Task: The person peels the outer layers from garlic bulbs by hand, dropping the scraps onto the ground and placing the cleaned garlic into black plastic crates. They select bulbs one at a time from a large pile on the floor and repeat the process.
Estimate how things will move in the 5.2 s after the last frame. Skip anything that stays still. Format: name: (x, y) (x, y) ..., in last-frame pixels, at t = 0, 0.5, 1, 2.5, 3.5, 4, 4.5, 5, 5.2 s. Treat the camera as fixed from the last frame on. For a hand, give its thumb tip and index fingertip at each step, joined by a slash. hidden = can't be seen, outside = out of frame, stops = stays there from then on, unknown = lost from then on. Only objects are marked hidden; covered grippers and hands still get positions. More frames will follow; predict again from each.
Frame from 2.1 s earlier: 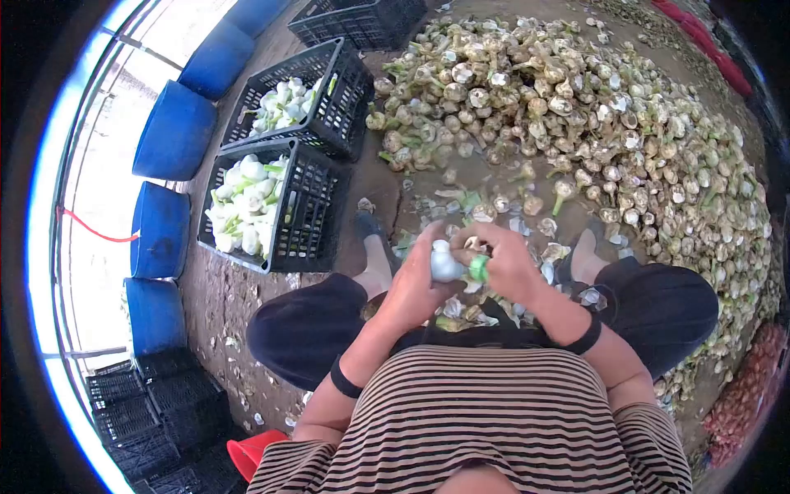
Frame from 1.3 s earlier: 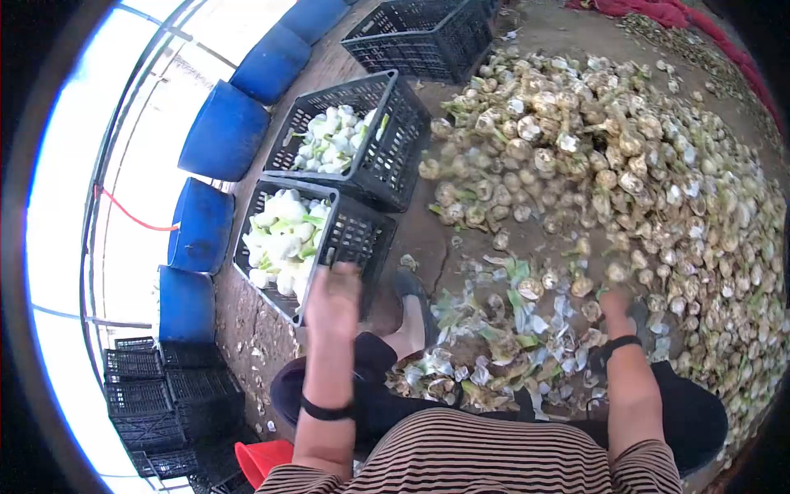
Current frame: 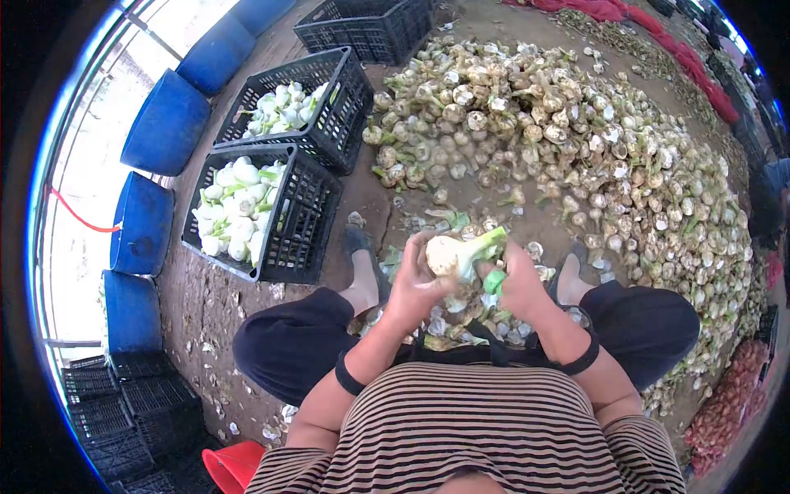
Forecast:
small knife with green-wrapped handle: (494, 280) (492, 282) (533, 242) (471, 287) (481, 250) (486, 261) (498, 273) (502, 263) (476, 276)
garlic bulb with green stem: (447, 256) (449, 256) (443, 268) (444, 279) hidden hidden hidden hidden hidden
garlic bulb with green stem: hidden hidden hidden hidden (449, 248) (452, 252) (456, 260) (451, 270) (433, 260)
left hand: (463, 281)/(437, 232) (451, 256)/(453, 241) (425, 264)/(453, 247) (436, 300)/(439, 246) (449, 252)/(444, 239) (468, 273)/(443, 231) (441, 252)/(464, 249) (432, 271)/(446, 252) (425, 254)/(435, 243)
right hand: (477, 265)/(480, 244) (478, 268)/(479, 243) (515, 236)/(517, 223) (465, 277)/(459, 253) (468, 240)/(465, 236) (472, 251)/(468, 241) (481, 261)/(481, 240) (499, 248)/(500, 238) (464, 262)/(464, 248)

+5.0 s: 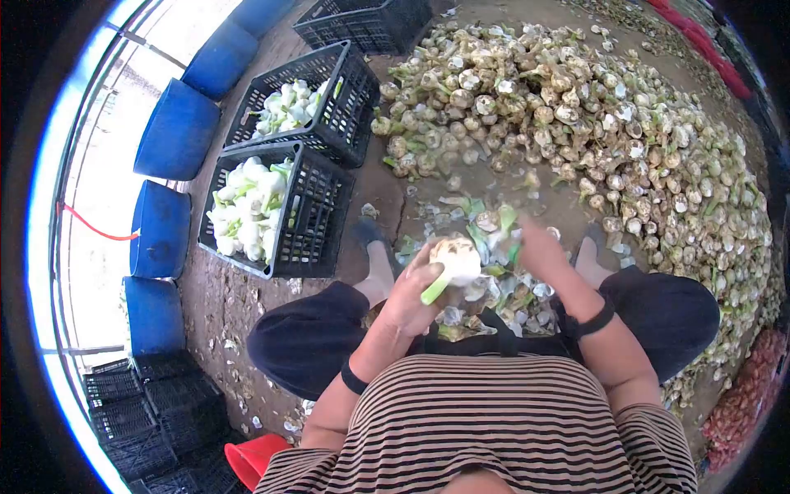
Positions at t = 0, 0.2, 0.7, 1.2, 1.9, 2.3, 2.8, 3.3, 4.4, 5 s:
small knife with green-wrapped handle: (513, 251) (482, 266) (499, 252) (483, 273) (487, 275) (483, 243) (480, 223) (492, 245) (493, 281) (571, 213)
garlic bulb with green stem: (456, 261) (438, 250) (463, 289) (446, 268) (443, 270) (296, 200) hidden hidden hidden hidden
large garlic bulb with green stem: (488, 221) (488, 221) (488, 221) (488, 221) (488, 221) (488, 221) (471, 230) (451, 240) (445, 253) (450, 278)
left hand: (435, 262)/(452, 241) (429, 245)/(441, 233) (461, 291)/(465, 261) (445, 267)/(461, 256) (437, 289)/(431, 242) (281, 204)/(297, 191) (400, 225)/(409, 224) (457, 250)/(438, 220) (442, 256)/(461, 244) (431, 276)/(456, 252)
right hand: (510, 235)/(511, 224) (468, 252)/(469, 237) (500, 237)/(500, 234) (483, 252)/(481, 243) (465, 266)/(460, 246) (478, 302)/(475, 299) (490, 224)/(486, 214) (473, 233)/(476, 222) (479, 271)/(470, 252) (544, 215)/(541, 205)

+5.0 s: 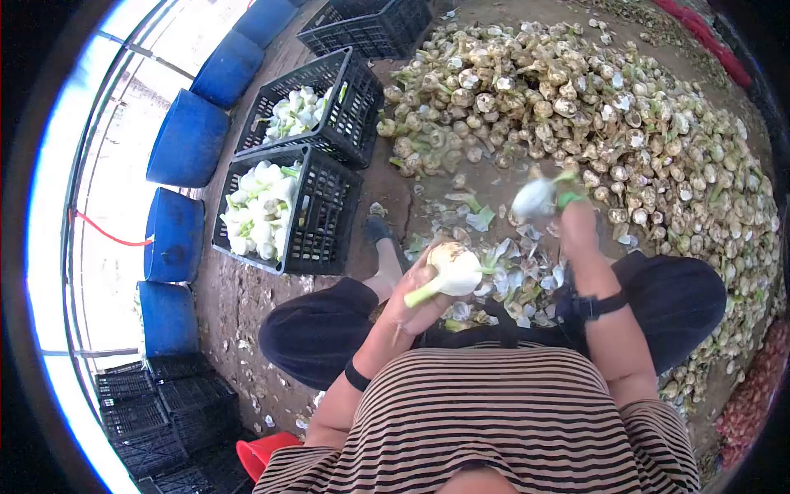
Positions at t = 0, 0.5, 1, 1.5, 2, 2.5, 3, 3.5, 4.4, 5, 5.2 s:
small knife with green-wrapped handle: (568, 200) (481, 264) (501, 244) (479, 274) (476, 283) (494, 255) (497, 235) (498, 223) (492, 259) (505, 258) (546, 225)
large garlic bulb with green stem: (454, 269) (440, 247) (459, 279) (440, 258) (437, 263) (451, 280) (280, 186) hidden hidden hidden hidden
small garlic bulb with green stem: (513, 209) (513, 209) (513, 209) (513, 209) (513, 209) (513, 209) (513, 209) (492, 222) (448, 239) (464, 237) (466, 239)
left hand: (428, 260)/(454, 239) (435, 245)/(443, 232) (458, 278)/(461, 258) (433, 249)/(442, 238) (452, 287)/(441, 244) (451, 304)/(449, 249) (274, 201)/(297, 188) (443, 232)/(441, 225) (459, 253)/(440, 226) (457, 239)/(466, 225) (445, 243)/(471, 222)
right hand: (541, 203)/(539, 194) (482, 255)/(472, 237) (520, 226)/(512, 216) (480, 265)/(474, 253) (480, 275)/(471, 262) (506, 251)/(505, 244) (507, 273)/(507, 272) (506, 221)/(495, 214) (472, 244)/(477, 224) (478, 255)/(470, 249) (510, 221)/(494, 218)

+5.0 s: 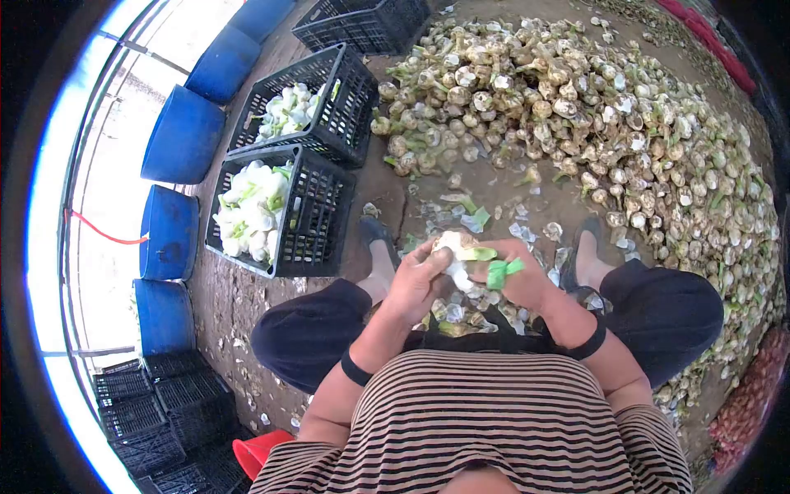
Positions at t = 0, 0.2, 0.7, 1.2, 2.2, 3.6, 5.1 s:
small knife with green-wrapped handle: (497, 272) (541, 239) (538, 221) (484, 266) (501, 262) (537, 232) (480, 257)
small garlic bulb with green stem: (454, 251) (456, 255) (459, 252) (412, 251) (443, 276) hidden hidden
left hand: (448, 251)/(458, 235) (434, 258)/(463, 233) (450, 266)/(457, 232) (405, 250)/(420, 234) (451, 296)/(438, 255) (406, 187)/(419, 183) (469, 227)/(472, 215)
right hand: (469, 269)/(462, 261) (503, 234)/(487, 230) (511, 207)/(502, 207) (477, 264)/(483, 249) (517, 251)/(515, 244) (544, 224)/(548, 216) (494, 229)/(496, 203)

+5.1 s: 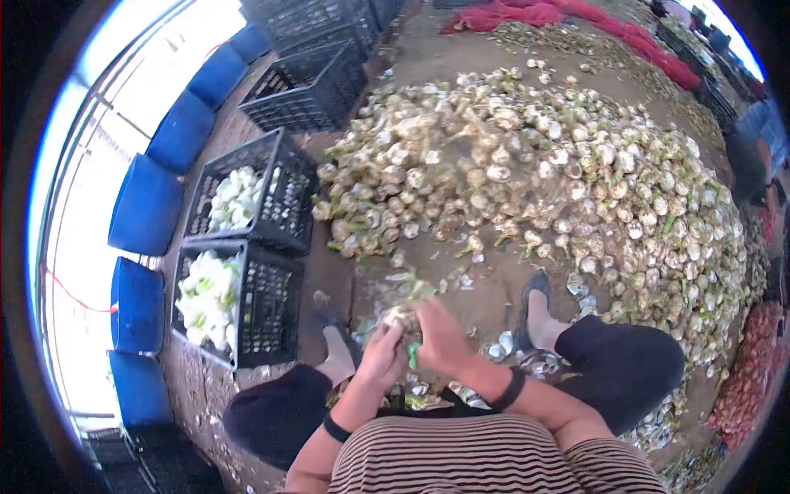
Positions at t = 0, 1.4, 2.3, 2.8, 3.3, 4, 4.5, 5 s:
small knife with green-wrapped handle: (413, 352) (442, 359) (415, 374) (443, 353) (434, 342) (461, 284) (452, 251) (438, 201)
garlic bulb with thick green stem: (400, 319) (400, 365) (377, 360) (392, 375) (368, 329) hidden hidden hidden
left hand: (401, 324)/(405, 309) (375, 365)/(396, 342) (376, 368)/(377, 343) (384, 386)/(390, 354) (355, 325)/(367, 313) (283, 235)/(287, 231) (230, 179)/(220, 165) (217, 175)/(220, 177)
right hand: (425, 323)/(423, 299) (434, 347)/(428, 336) (406, 363)/(406, 358) (453, 339)/(450, 332) (410, 336)/(410, 320) (461, 282)/(456, 274) (454, 247)/(456, 232) (437, 186)/(440, 176)

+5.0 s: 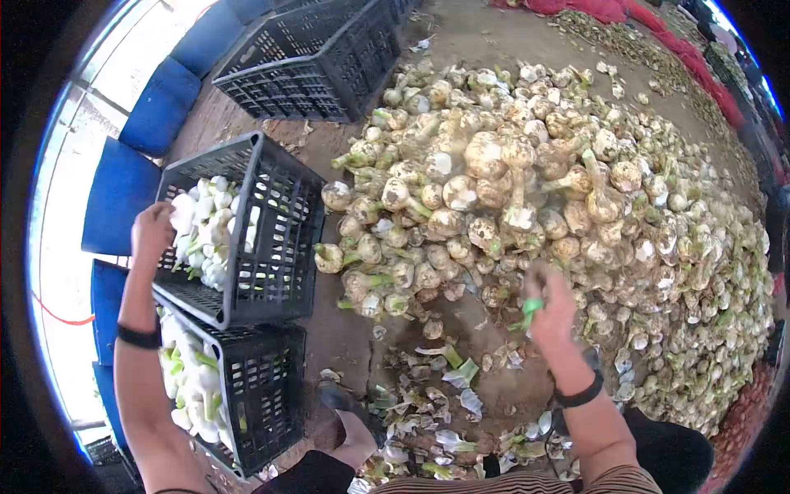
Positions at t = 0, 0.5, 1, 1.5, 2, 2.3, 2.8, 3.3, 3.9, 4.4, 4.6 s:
small knife with green-wrapped handle: (531, 309) (520, 239) (502, 454) (488, 453) (476, 471) (467, 484) outside outside outside outside outside
peeled white garlic bulb with long stem: (181, 214) (174, 275) (176, 338) stops
garlic bulb with long dry stem: hidden hidden hidden hidden hidden hidden (414, 489) outside outside outside outside
left hand: (165, 213)/(171, 213) outside/(218, 485) (433, 466)/(413, 433) outside outside outside/(194, 490) outside outside outside outside outside
right hand: (531, 283)/(537, 265) (520, 229)/(529, 185) (504, 446)/(502, 431) (489, 453)/(485, 444) (439, 469)/(425, 465) (439, 483)/(427, 484) outside outside outside outside outside

